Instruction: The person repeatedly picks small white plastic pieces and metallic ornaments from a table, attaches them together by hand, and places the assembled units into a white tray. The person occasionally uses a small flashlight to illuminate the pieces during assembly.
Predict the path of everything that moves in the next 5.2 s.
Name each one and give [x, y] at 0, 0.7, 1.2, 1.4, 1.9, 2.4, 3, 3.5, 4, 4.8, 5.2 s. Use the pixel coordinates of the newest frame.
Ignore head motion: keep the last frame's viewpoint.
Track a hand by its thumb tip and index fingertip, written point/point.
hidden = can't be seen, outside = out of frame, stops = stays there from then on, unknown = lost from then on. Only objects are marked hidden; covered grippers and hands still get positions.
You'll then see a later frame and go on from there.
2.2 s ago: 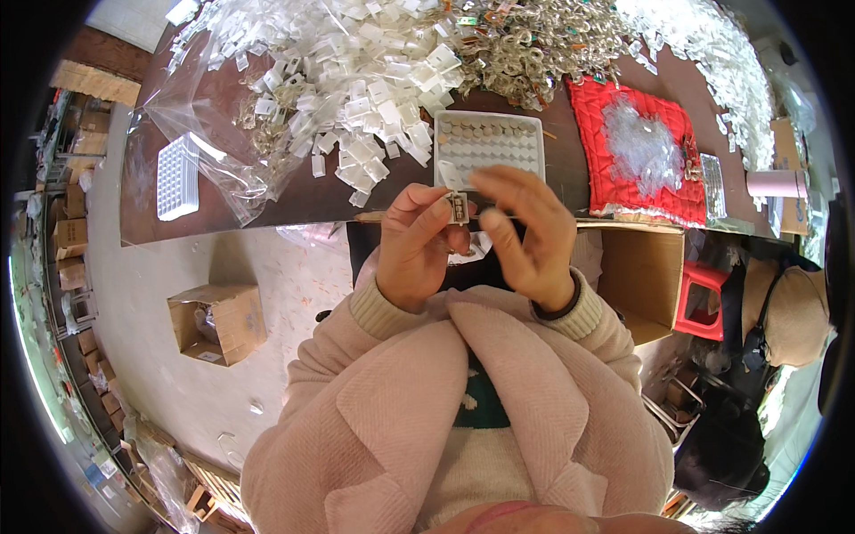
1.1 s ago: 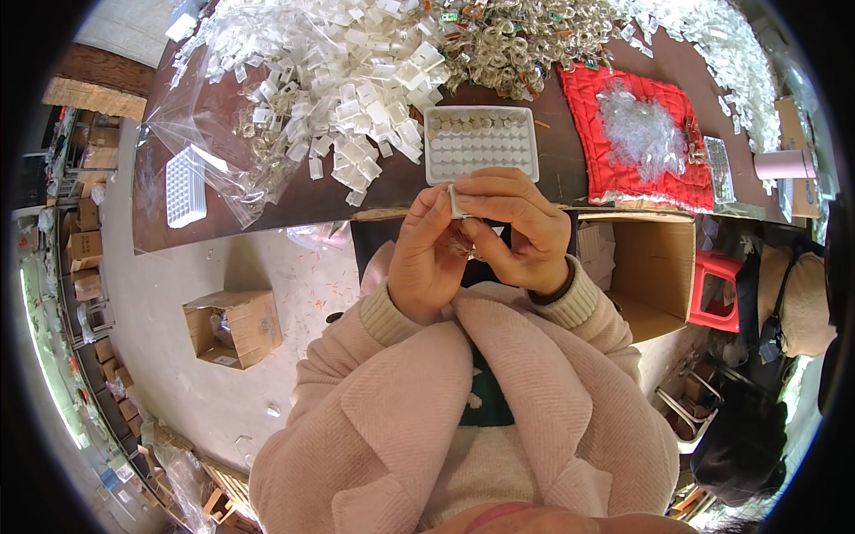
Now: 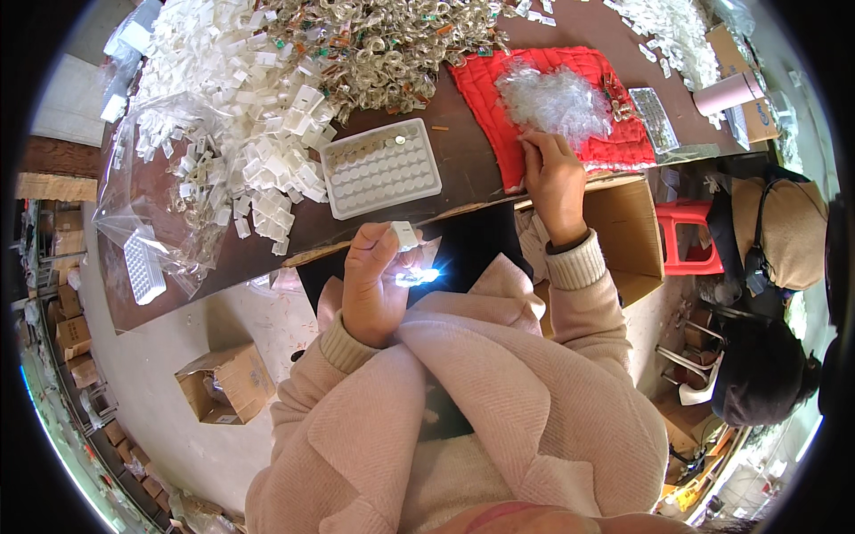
white plastic battery case with LED ornament: [405, 238] [412, 239] [408, 244] [403, 246] [361, 274] hidden hidden hidden hidden hidden hidden
white hinged plastic battery case: hidden hidden hidden hidden hidden hidden [335, 219] [324, 222] [340, 223] [358, 222] [357, 212]
metallic ornament with wired LED: hidden hidden hidden hidden hidden hidden hidden hidden [463, 96] [487, 103] [392, 229]
left hand: [387, 237]/[390, 229] [394, 239]/[401, 225] [391, 242]/[395, 228] [393, 244]/[391, 231] [352, 271]/[347, 257] [291, 267]/[296, 248] [323, 235]/[329, 215] [320, 236]/[322, 223] [334, 236]/[336, 223] [355, 240]/[359, 218] [365, 236]/[358, 210]
right hand: [530, 143]/[528, 136] [436, 230]/[422, 216] [437, 253]/[414, 233] [425, 245]/[410, 232] [374, 263]/[367, 257] [300, 223]/[289, 212] [363, 180]/[354, 168] [371, 51]/[357, 37] [486, 96]/[484, 81] [490, 105]/[496, 94] [399, 230]/[383, 207]

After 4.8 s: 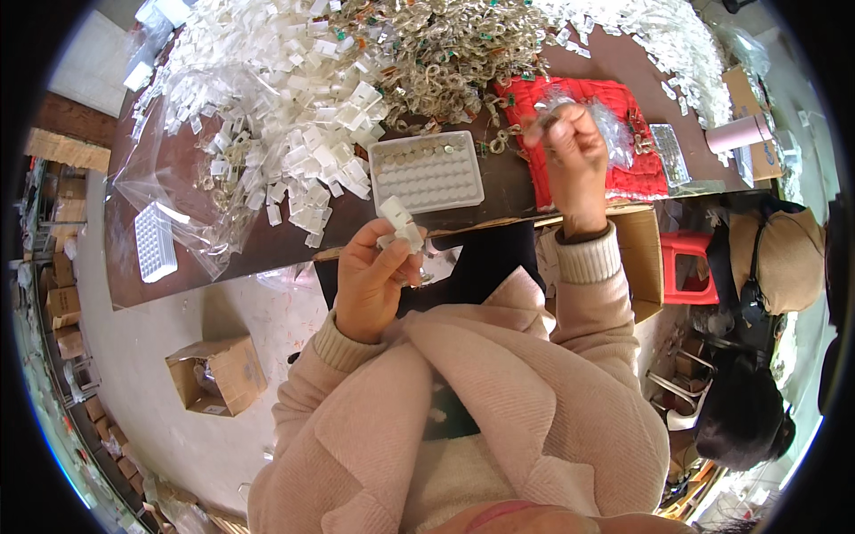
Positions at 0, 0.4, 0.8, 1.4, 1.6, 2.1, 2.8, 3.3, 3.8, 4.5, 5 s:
white hinged plastic battery case: [401, 223] [408, 213] [403, 230] [389, 223] [393, 227] [392, 209] [396, 204] [376, 215] [373, 216] [378, 218] [386, 212]
metallic ornament with wired LED: [537, 127] [443, 232] [474, 238] [461, 251] [465, 252] hidden hidden [450, 250] [445, 246] [445, 234] [424, 247]
left hand: [397, 240]/[402, 220] [411, 236]/[406, 211] [419, 248]/[403, 221] [408, 251]/[388, 233] [407, 253]/[387, 235] [397, 243]/[388, 221] [401, 240]/[397, 216] [398, 247]/[372, 229] [392, 245]/[366, 232] [394, 243]/[369, 233] [390, 242]/[377, 227]
right hand: [539, 129]/[546, 120] [448, 234]/[439, 211] [446, 237]/[443, 224] [430, 257]/[420, 233] [430, 266]/[419, 238] [435, 246]/[420, 232] [436, 243]/[422, 225] [422, 251]/[411, 222] [417, 247]/[417, 209] [422, 238]/[426, 200] [420, 248]/[408, 228]

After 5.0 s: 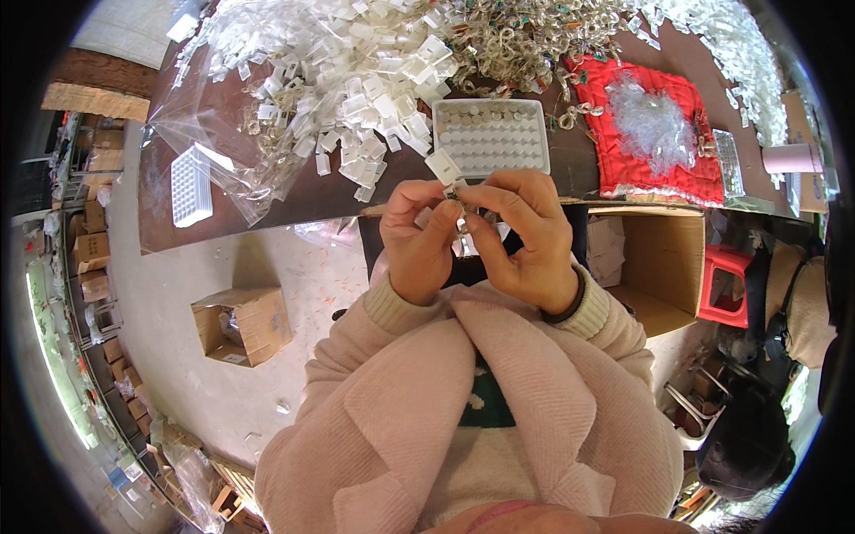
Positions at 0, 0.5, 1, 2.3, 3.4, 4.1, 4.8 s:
white hinged plastic battery case: [448, 172] [434, 169] [433, 160] [424, 159] [476, 198] [469, 202] [511, 215]
metallic ornament with wired LED: [484, 215] [463, 225] [455, 212] [451, 218] [483, 253] [480, 250] [514, 262]
left hand: [447, 205]/[435, 187] [424, 188]/[420, 175] [422, 182]/[419, 169] [417, 182]/[415, 169] [447, 202]/[465, 188] [440, 198]/[468, 176] [499, 209]/[509, 205]
right hand: [480, 214]/[471, 191] [493, 125]/[482, 110] [470, 156]/[459, 144] [451, 164]/[440, 152] [487, 194]/[487, 174] [488, 221]/[484, 202] [616, 146]/[618, 136]

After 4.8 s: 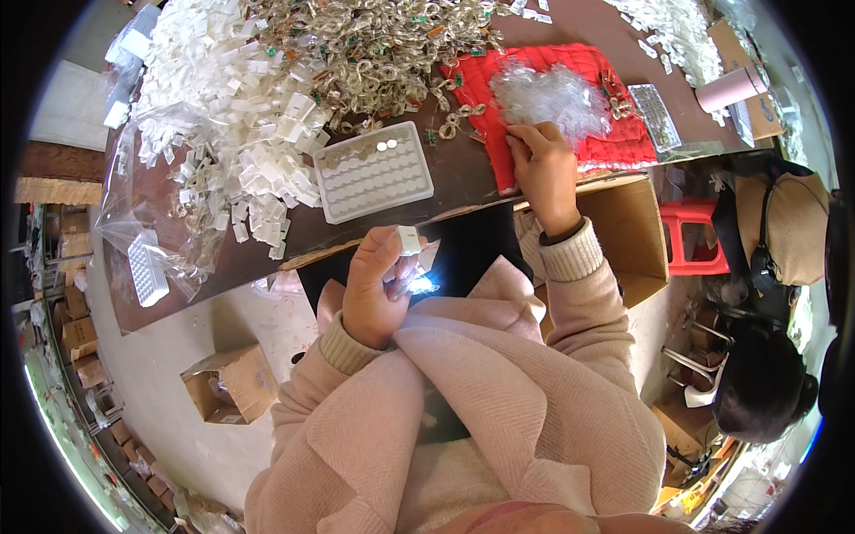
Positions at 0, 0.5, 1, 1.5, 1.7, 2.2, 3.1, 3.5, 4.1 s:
metallic ornament with wired LED: [421, 284] [422, 281] [407, 282] [399, 285] [400, 282] [407, 289] [374, 301] [372, 297] hidden
metallic ornament with wired LED: [456, 121] [456, 121] [456, 121] [456, 121] [456, 121] [485, 92] hidden hidden [357, 247]
left hand: [393, 238]/[404, 230] [398, 235]/[409, 222] [397, 244]/[398, 228] [396, 252]/[395, 235] [379, 236]/[393, 218] [395, 242]/[408, 228] [380, 253]/[394, 239] [371, 248]/[379, 241] [294, 256]/[279, 251]
right hand: [515, 138]/[514, 126] [510, 151]/[500, 142] [433, 243]/[414, 229] [424, 242]/[421, 235] [463, 171]/[466, 149] [505, 122]/[512, 111] [407, 248]/[390, 226] [397, 248]/[378, 230] [376, 247]/[363, 234]

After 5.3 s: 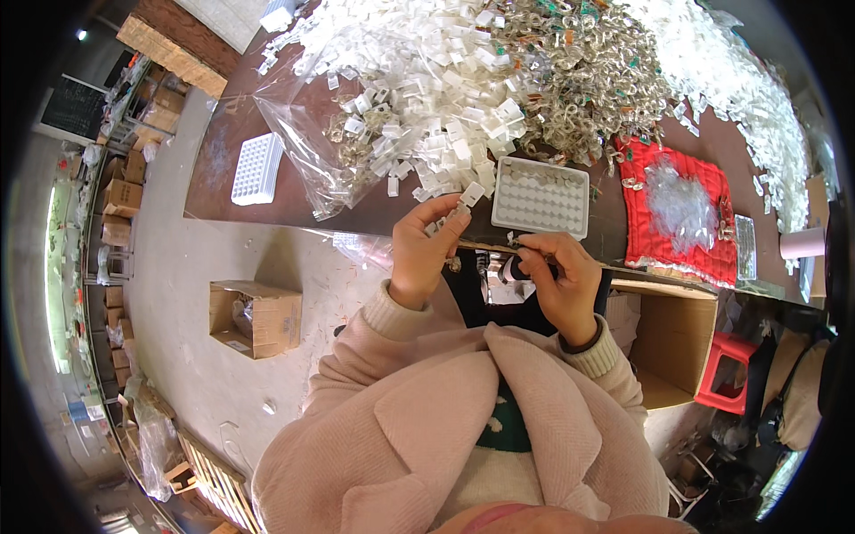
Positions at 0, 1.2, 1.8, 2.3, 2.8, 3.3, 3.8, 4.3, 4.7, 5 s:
white hinged plastic battery case: [466, 202] [504, 255] [515, 244] [518, 243] [513, 243] [504, 244] [504, 246] [507, 246] [510, 235] [518, 233]
left hand: [466, 217]/[458, 198] [512, 269]/[513, 263] [512, 261]/[504, 247] [514, 265]/[510, 244] [510, 262]/[505, 247] [508, 262]/[503, 244] [508, 268]/[501, 252] [509, 271]/[502, 253] [510, 256]/[503, 238] [523, 261]/[512, 244]
right hand: [524, 251]/[525, 238] [523, 265]/[525, 254] [545, 259]/[547, 247] [536, 256]/[539, 246] [541, 254]/[544, 246] [533, 262]/[535, 256] [530, 267]/[531, 260] [528, 273]/[525, 262] [524, 274]/[524, 258] [531, 268]/[534, 253]

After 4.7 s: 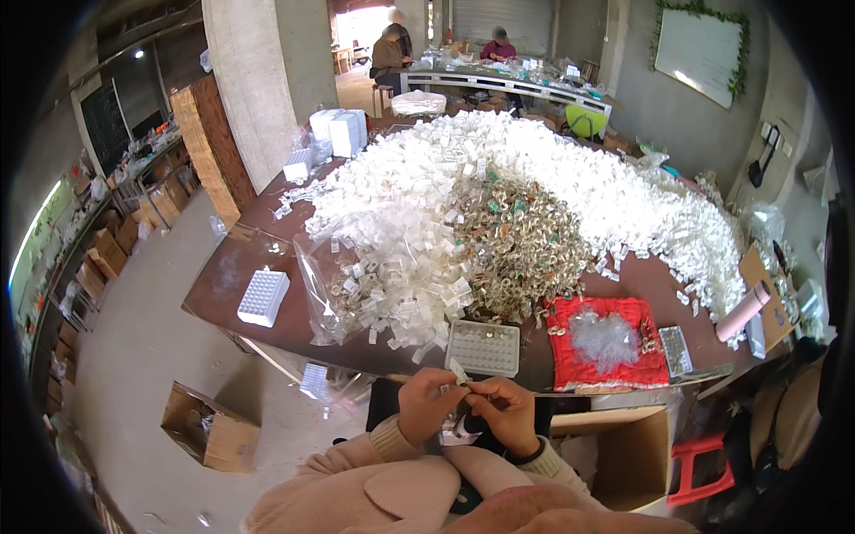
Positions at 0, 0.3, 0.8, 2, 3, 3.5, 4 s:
left hand: [459, 390]/[453, 376] [469, 392]/[460, 380] [472, 391]/[461, 381] [459, 392]/[450, 381] [448, 376]/[449, 371] stops
right hand: [469, 399]/[469, 387] [474, 395]/[476, 383] [480, 397]/[479, 383] [480, 391]/[489, 383] [517, 352]/[517, 343] [512, 334]/[511, 330] [472, 379]/[472, 365]

